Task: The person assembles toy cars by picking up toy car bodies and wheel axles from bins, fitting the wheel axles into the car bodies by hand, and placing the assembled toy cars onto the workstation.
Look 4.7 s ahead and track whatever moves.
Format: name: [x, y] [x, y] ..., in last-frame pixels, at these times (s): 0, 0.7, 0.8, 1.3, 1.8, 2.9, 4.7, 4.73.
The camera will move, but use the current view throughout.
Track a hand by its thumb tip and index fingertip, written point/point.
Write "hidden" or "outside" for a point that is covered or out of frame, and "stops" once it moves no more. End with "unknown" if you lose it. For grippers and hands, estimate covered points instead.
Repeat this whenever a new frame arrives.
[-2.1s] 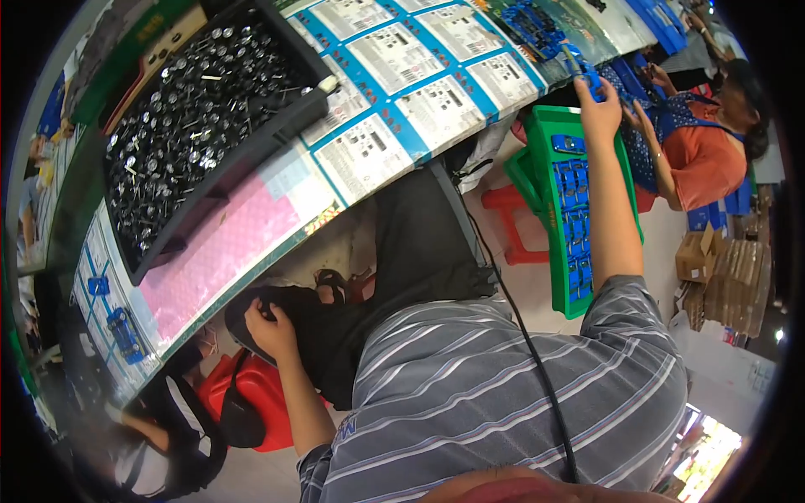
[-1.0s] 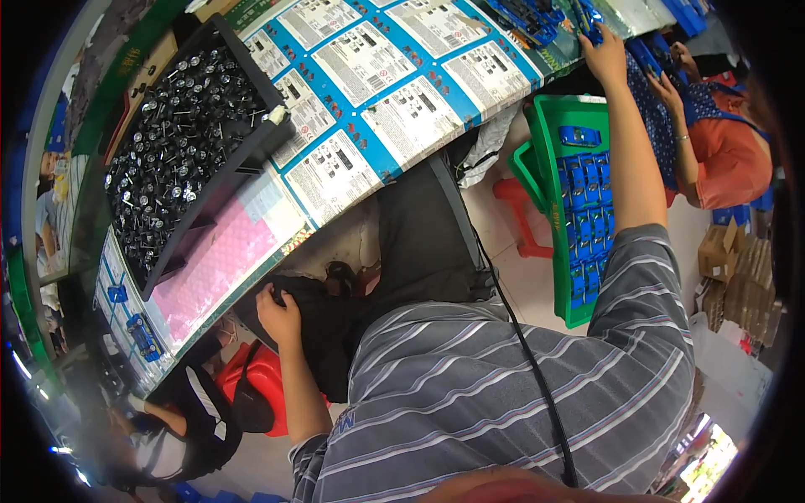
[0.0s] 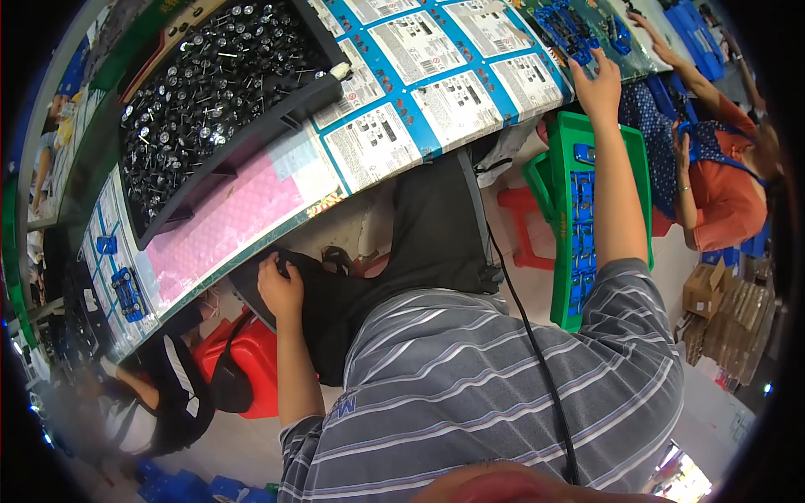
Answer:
blue toy car body: [572, 35] [364, 185] [313, 245] [297, 266] [267, 259] [284, 274] [276, 260] [275, 260]
metal axle with black wheels: hidden hidden hidden [292, 42] [295, 188] [310, 271] [309, 246] [309, 246]
left hand: [289, 263]/[278, 253] [356, 249]/[357, 221] [330, 238]/[338, 217] [308, 259]/[303, 237] [279, 255]/[267, 227] [295, 270]/[283, 240] [291, 252]/[286, 238] [290, 252]/[286, 238]
right hand: [577, 60]/[596, 51] [422, 214]/[434, 188] [381, 272]/[370, 232] [304, 47]/[308, 38] [311, 206]/[307, 184] [328, 288]/[302, 254] [286, 20]/[286, 7] [288, 27]/[288, 15]

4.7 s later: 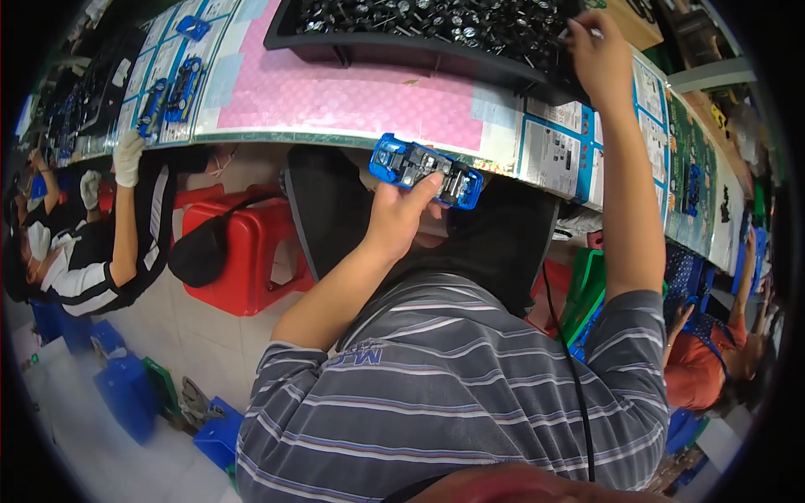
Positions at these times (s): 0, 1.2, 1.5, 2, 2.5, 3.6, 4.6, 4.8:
blue toy car body: [425, 171] [392, 192] [317, 158] [259, 118] [231, 79] [185, 87] [210, 74] [210, 74]
metal axle with black wheels: [455, 184] [420, 206] [343, 165] [285, 120] [244, 89] hidden hidden hidden
metal axle with black wheels: [565, 34] [506, 142] [549, 135] [554, 140] [562, 144] [549, 136] hidden hidden
left hand: [437, 174]/[433, 159] [408, 200]/[402, 164] [317, 159]/[318, 139] [261, 118]/[263, 108] [234, 73]/[227, 84] [208, 95]/[181, 109] [353, 162]/[348, 145] [364, 162]/[357, 146]
right hand: [572, 26]/[577, 18] [498, 161]/[509, 140] [545, 136]/[552, 132] [551, 139]/[556, 131] [555, 136]/[560, 131] [549, 136]/[553, 134] [537, 134]/[542, 131] [538, 134]/[541, 130]

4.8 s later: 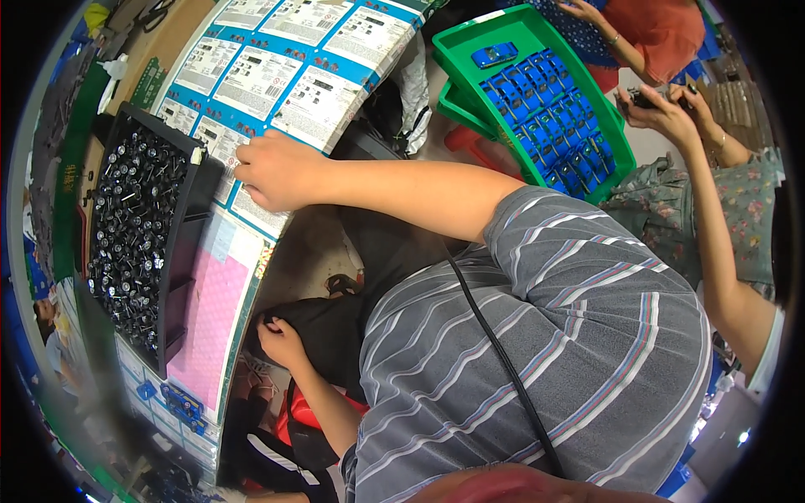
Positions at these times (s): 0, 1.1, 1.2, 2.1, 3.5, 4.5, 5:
metal axle with black wheels: hidden [137, 172] [137, 172] [189, 115] [183, 143] [195, 119] outside
left hand: [278, 318]/[265, 316] [282, 311]/[283, 322] stops
right hand: [257, 190]/[256, 182] [262, 177]/[259, 171] [261, 177]/[258, 171] [235, 74]/[227, 58] [227, 124]/[222, 108] [235, 113]/[227, 92] outside

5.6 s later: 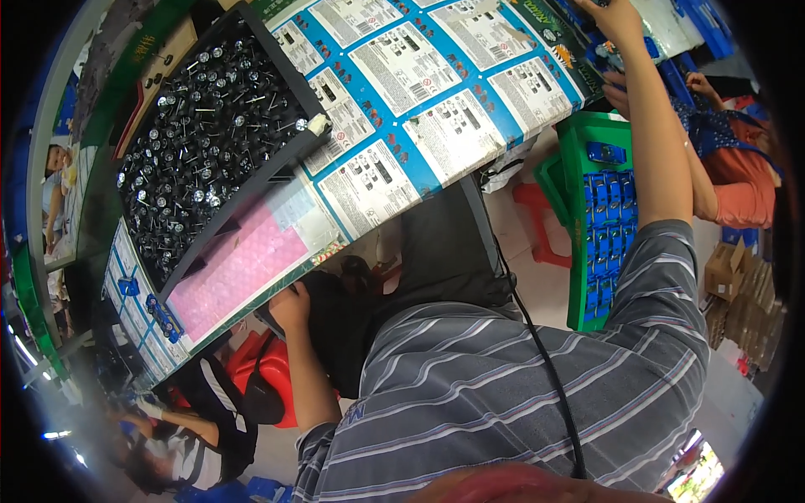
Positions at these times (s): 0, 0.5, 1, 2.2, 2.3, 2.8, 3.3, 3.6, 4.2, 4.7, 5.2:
blue toy car body: hidden [580, 38] [517, 47] [355, 235] [357, 234] [351, 241] [291, 314] [214, 352] [162, 334] [156, 336] [157, 342]
metal axle with black wheels: [589, 5] [589, 3] [534, 43] [403, 182] [394, 181] [388, 210] [331, 280] [240, 311] hidden hidden hidden
left hand: [299, 278]/[290, 279] [304, 274]/[296, 275] [364, 289]/[349, 270] [371, 244]/[338, 202] [373, 244]/[338, 203] [364, 254]/[313, 214] [302, 296]/[304, 276] [223, 327]/[214, 317] [157, 330]/[166, 326] [166, 328]/[164, 345] [184, 335]/[173, 348]
right hand: [599, 5]/outside [573, 8]/[594, 10] [518, 61]/[530, 35] [408, 218]/[380, 167] [409, 222]/[379, 166] [394, 242]/[379, 189] [361, 297]/[322, 251] [384, 138]/[384, 122] [391, 135]/[391, 123] [397, 129]/[394, 119] [395, 152]/[392, 142]

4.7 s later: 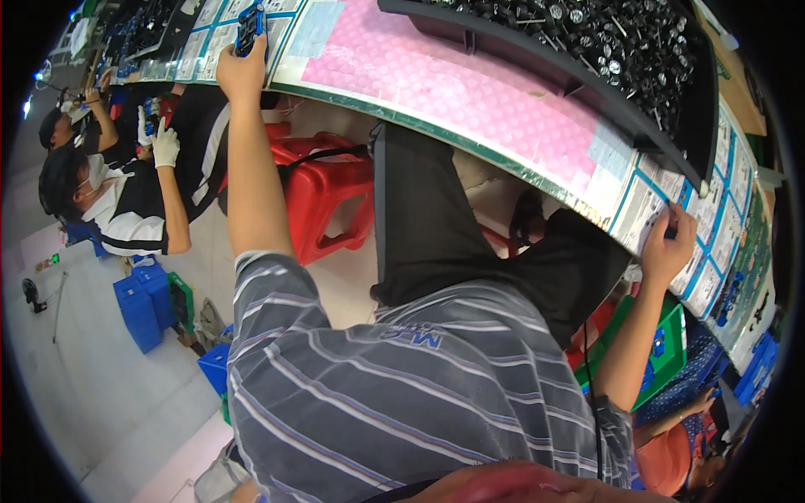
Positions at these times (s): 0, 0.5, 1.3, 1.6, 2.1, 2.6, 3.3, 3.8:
blue toy car body: [728, 298] [728, 298] [652, 272] [586, 239] [551, 225] [557, 205] [558, 218] [552, 211]
metal axle with black wheels: hidden hidden hidden hidden hidden [604, 229] [577, 233] [569, 229]
left hand: [262, 36]/[230, 50] [270, 62]/[238, 62] [602, 278]/[612, 228] [586, 233]/[599, 194] [552, 218]/[565, 177] [562, 205]/[565, 166] [562, 218]/[565, 176] [561, 216]/[561, 174]
right hand: [669, 207]/[673, 200] [660, 217]/[665, 211] [635, 293]/[671, 271] [692, 179]/[706, 161] [645, 72]/[657, 76] [615, 204]/[626, 199] [575, 257]/[599, 223] [680, 129]/[681, 108]

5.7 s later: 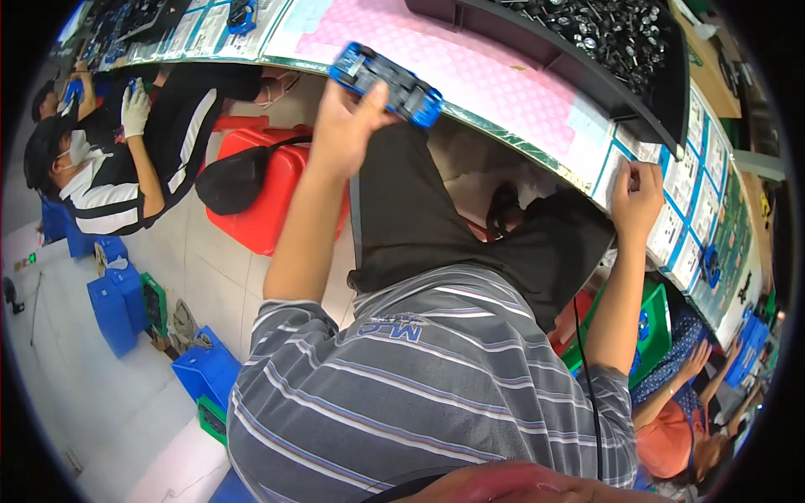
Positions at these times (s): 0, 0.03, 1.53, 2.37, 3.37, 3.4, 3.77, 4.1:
blue toy car body: [386, 86] [368, 74] [265, 1] stops
blue toy car body: [711, 265] [711, 265] [711, 265] [540, 168] [518, 166] [517, 166] [522, 150] [527, 147]
metal axle with black wheels: [414, 101] [396, 88] hidden hidden hidden hidden hidden hidden
metal axle with black wheels: hidden hidden hidden hidden [635, 71] [646, 64] [602, 162] [624, 171]
left hand: [392, 88]/[381, 70] [374, 74]/[363, 58] [269, 43]/[240, 48] [571, 208]/[578, 197] [546, 198]/[547, 188] [542, 197]/[543, 188] [552, 185]/[558, 148] [560, 177]/[560, 172]
right hand: [628, 164]/[631, 166] [628, 163]/[631, 166] [654, 188]/[662, 183] [660, 191]/[684, 159] [640, 72]/[644, 76] [647, 63]/[649, 68] [605, 184]/[615, 179] [629, 165]/[643, 165]

